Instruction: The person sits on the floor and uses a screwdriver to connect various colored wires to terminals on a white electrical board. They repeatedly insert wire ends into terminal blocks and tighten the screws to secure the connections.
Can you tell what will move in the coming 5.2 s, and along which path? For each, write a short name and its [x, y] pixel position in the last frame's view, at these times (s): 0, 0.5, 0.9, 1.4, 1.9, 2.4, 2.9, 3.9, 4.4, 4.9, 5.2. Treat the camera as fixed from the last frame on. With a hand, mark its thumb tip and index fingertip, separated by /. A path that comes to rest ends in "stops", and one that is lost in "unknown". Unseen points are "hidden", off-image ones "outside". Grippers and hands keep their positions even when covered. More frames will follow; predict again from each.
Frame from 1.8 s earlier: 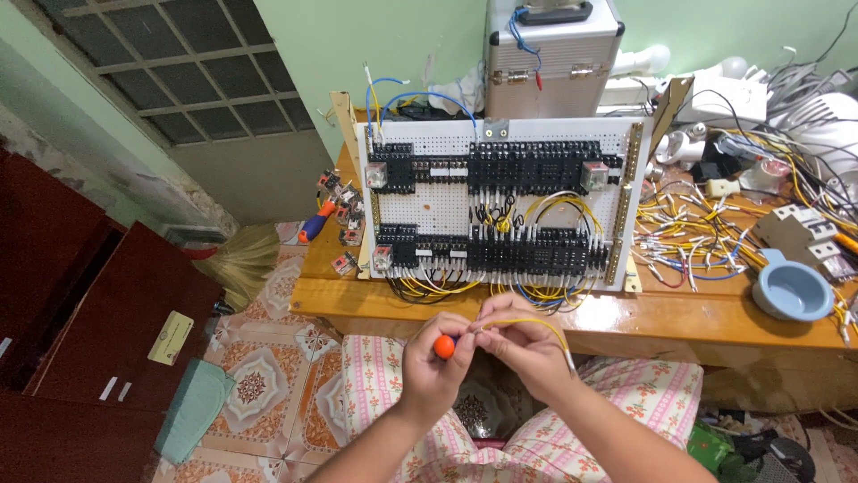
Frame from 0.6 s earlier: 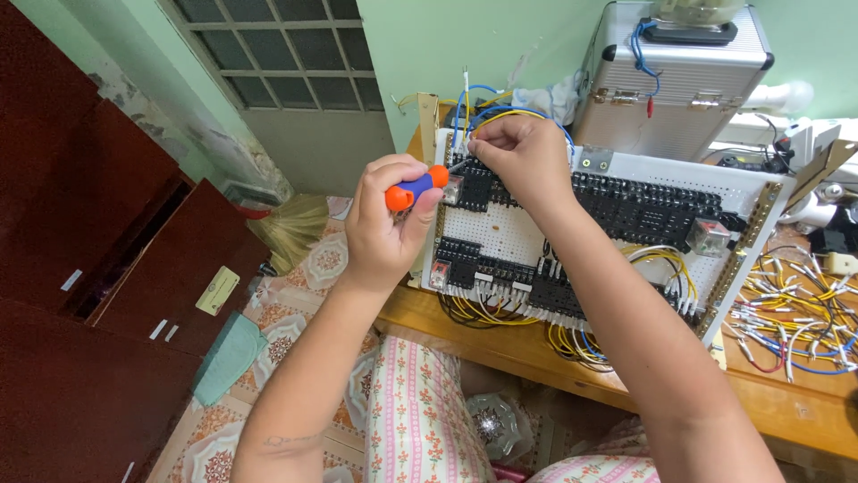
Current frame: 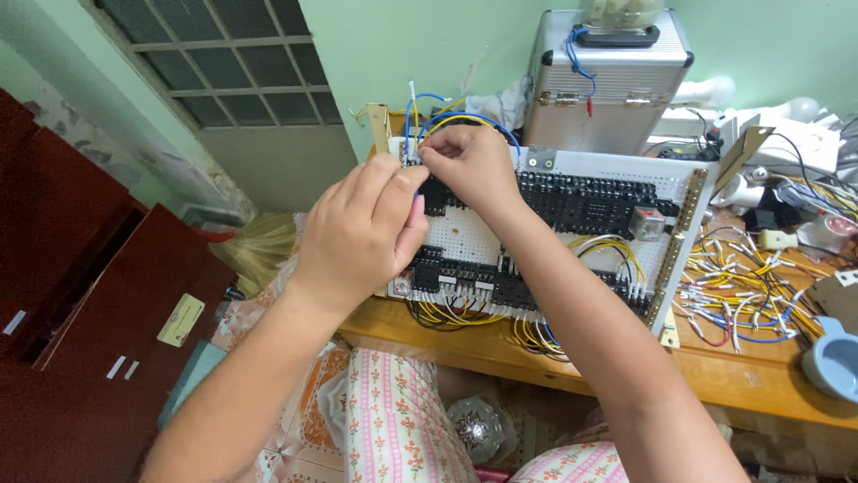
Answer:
orange and blue screwdriver: [417, 196] [411, 187] [408, 184] [408, 182] [396, 188] [392, 187] [399, 189] [395, 196] [390, 194] [387, 208] [390, 208]
left hand: [423, 203]/[422, 173] [412, 196]/[409, 152] [413, 185]/[404, 153] [414, 182]/[407, 137] [398, 198]/[389, 137] [409, 191]/[372, 130] [404, 204]/[393, 142] [399, 211]/[382, 147] [407, 190]/[360, 135] [391, 192]/[352, 138] [388, 195]/[355, 140]

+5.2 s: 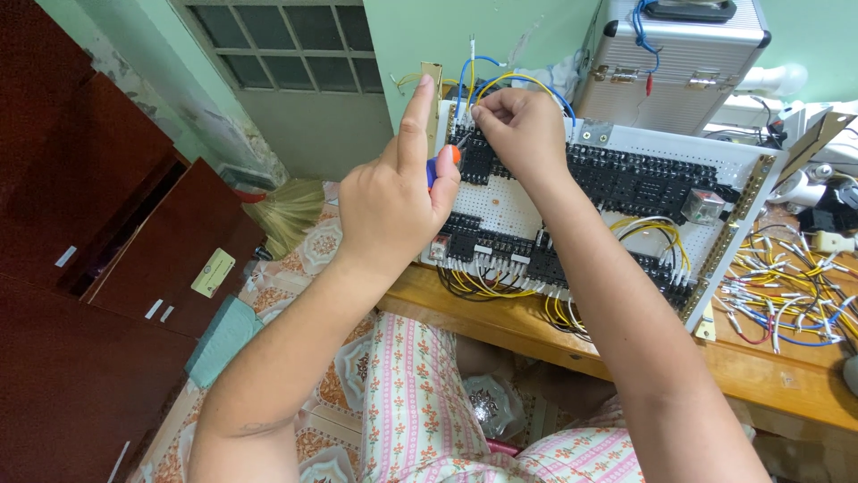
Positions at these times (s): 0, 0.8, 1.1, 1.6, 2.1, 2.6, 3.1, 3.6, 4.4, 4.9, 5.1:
orange and blue screwdriver: [448, 160] [457, 144] [446, 147] [435, 153] [437, 148] [426, 147] [404, 121] [403, 96] [404, 108] [421, 112] [430, 116]
left hand: [446, 148]/[424, 85] [452, 169]/[460, 106] [458, 148]/[434, 152] [446, 152]/[427, 154] [445, 148]/[428, 150] [435, 147]/[420, 150] [412, 126]/[397, 122] [407, 110]/[398, 100] [407, 122]/[398, 110] [418, 124]/[411, 115] [425, 126]/[415, 119]

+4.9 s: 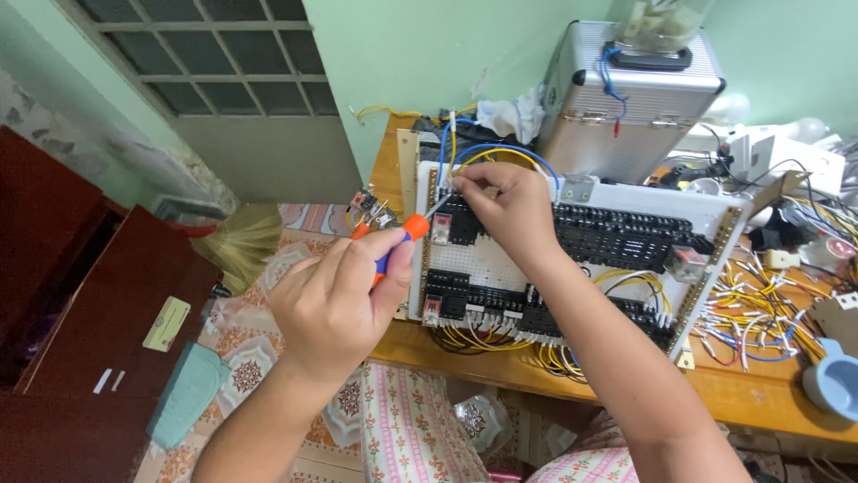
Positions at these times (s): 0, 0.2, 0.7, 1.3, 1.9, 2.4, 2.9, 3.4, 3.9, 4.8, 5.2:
orange and blue screwdriver: [410, 231] [421, 234] [430, 228] [445, 234] [442, 242] [455, 234] [458, 246] [449, 243] [448, 245] [459, 238] [464, 240]
left hand: [409, 245]/[399, 234] [416, 247]/[404, 237] [429, 228]/[411, 227] [438, 252]/[443, 228] [438, 261]/[438, 249] [450, 265]/[462, 238] [464, 262]/[451, 208] [449, 262]/[442, 203] [448, 266]/[445, 209] [447, 261]/[459, 200] [455, 258]/[478, 205]

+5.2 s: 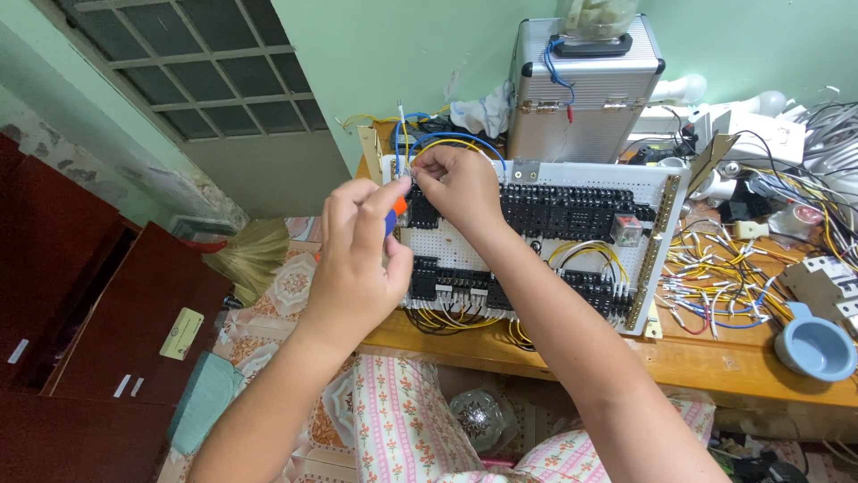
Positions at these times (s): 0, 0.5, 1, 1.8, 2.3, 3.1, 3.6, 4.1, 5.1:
orange and blue screwdriver: [397, 209] [390, 211] [398, 219] [390, 229] [398, 225] [395, 221] [413, 228] [427, 233] [424, 236]
short yellow wire with white ends: [450, 141] [450, 142] [444, 139] [438, 163] [419, 146] [414, 135] [415, 139] [424, 151] [422, 150]
left hand: [394, 229]/[401, 176] [391, 221]/[395, 171] [400, 231]/[417, 189] [395, 244]/[386, 226] [401, 241]/[395, 224] [395, 235]/[393, 215] [411, 245]/[410, 231] [426, 253]/[432, 241] [427, 258]/[434, 242]
right hand: [419, 174]/[416, 167] [419, 174]/[416, 167] [410, 172]/[412, 163] [474, 193]/[462, 173] [435, 170]/[431, 158] [422, 158]/[421, 154] [427, 165]/[424, 158] [440, 182]/[438, 169] [440, 182]/[438, 174]

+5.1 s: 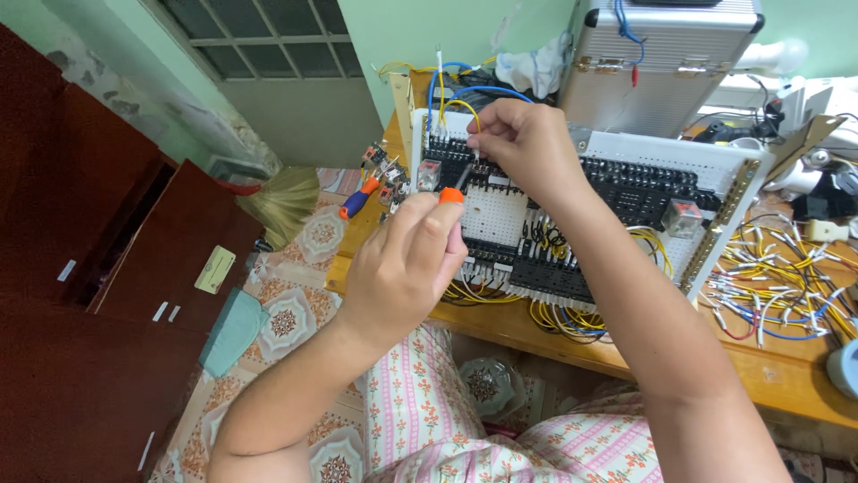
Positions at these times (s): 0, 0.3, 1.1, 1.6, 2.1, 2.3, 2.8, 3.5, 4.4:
left hand: [451, 223]/[460, 207] [456, 222]/[461, 208] [451, 224]/[471, 201] [451, 223]/[482, 209] [466, 233]/[470, 218] [473, 210]/[453, 194] [438, 230]/[427, 178] [454, 240]/[427, 186] [474, 235]/[431, 180]

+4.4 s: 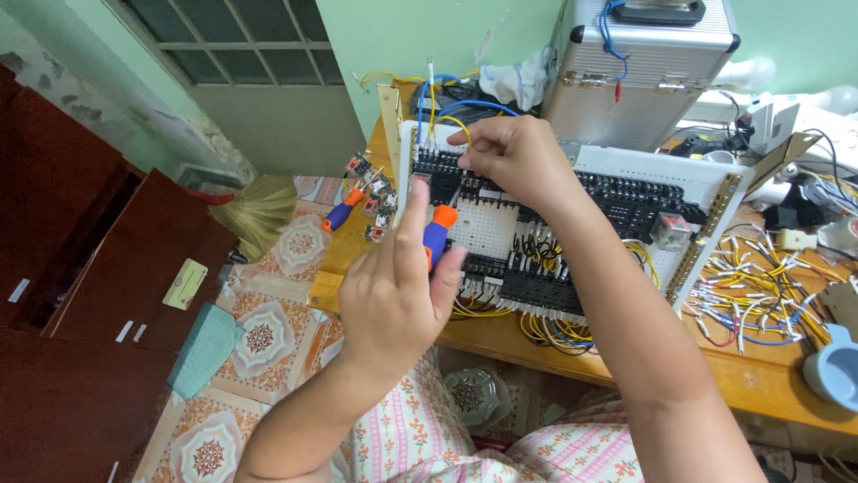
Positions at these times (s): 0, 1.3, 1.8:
left hand: [465, 252]/[420, 196] [451, 250]/[452, 205] [442, 248]/[458, 217]

